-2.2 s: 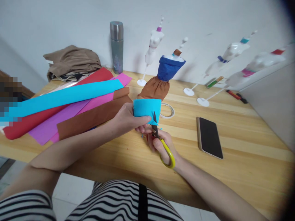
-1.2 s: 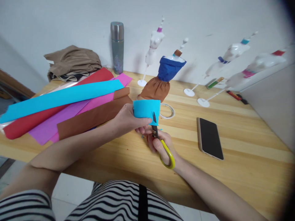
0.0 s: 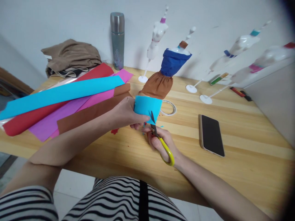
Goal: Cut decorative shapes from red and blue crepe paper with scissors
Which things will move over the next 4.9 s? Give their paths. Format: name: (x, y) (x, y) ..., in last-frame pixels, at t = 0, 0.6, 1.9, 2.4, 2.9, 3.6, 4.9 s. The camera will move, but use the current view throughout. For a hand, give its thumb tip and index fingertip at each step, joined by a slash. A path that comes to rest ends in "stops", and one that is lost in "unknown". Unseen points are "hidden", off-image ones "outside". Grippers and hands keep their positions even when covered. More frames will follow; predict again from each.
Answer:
small light blue crepe paper piece: (148, 109) (147, 108) (147, 107) (148, 107) (148, 107) (149, 107) (154, 118)
yellow-handled scissors: (158, 136) (159, 135) hidden (159, 134) (159, 135) (158, 136) (174, 125)
left hand: (147, 120)/(145, 122) (155, 119)/(148, 123) (155, 116)/(151, 119) (156, 117)/(148, 121) (155, 117)/(147, 120) (155, 117)/(148, 119) (154, 131)/(147, 132)

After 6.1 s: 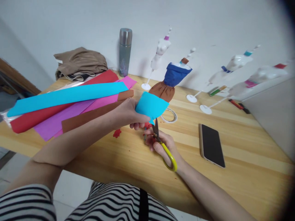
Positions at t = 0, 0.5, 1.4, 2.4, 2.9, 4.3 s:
small light blue crepe paper piece: (151, 107) (153, 111) (149, 105) (158, 124) (155, 113) (156, 115)
yellow-handled scissors: (159, 139) (158, 140) (163, 140) (177, 130) (179, 136) (162, 141)
left hand: (147, 121)/(144, 123) (147, 126)/(146, 129) (152, 118)/(146, 122) (155, 139)/(153, 136) (152, 120)/(146, 124) (150, 121)/(146, 127)
right hand: (152, 143)/(144, 134) (150, 140)/(143, 134) (152, 139)/(149, 131) (159, 128)/(162, 118) (167, 136)/(163, 125) (154, 142)/(143, 133)

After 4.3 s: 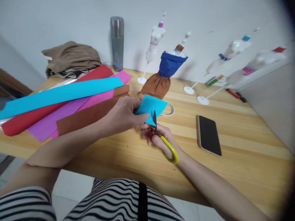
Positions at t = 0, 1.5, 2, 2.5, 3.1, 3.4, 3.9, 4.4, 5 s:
left hand: (145, 116)/(141, 122) (148, 123)/(139, 124) (148, 125)/(138, 123) (147, 124)/(137, 125) (146, 125)/(140, 127) (147, 125)/(138, 126) (148, 121)/(139, 124) (148, 117)/(139, 123) (152, 117)/(145, 123)

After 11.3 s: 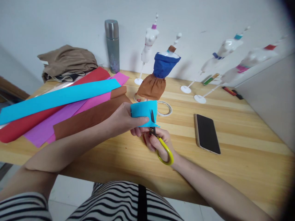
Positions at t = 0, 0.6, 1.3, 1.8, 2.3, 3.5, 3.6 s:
left hand: (151, 120)/(145, 129) (150, 118)/(145, 128) (152, 118)/(146, 129) (152, 118)/(147, 129) (152, 120)/(145, 129) (150, 114)/(142, 125) (151, 114)/(143, 124)

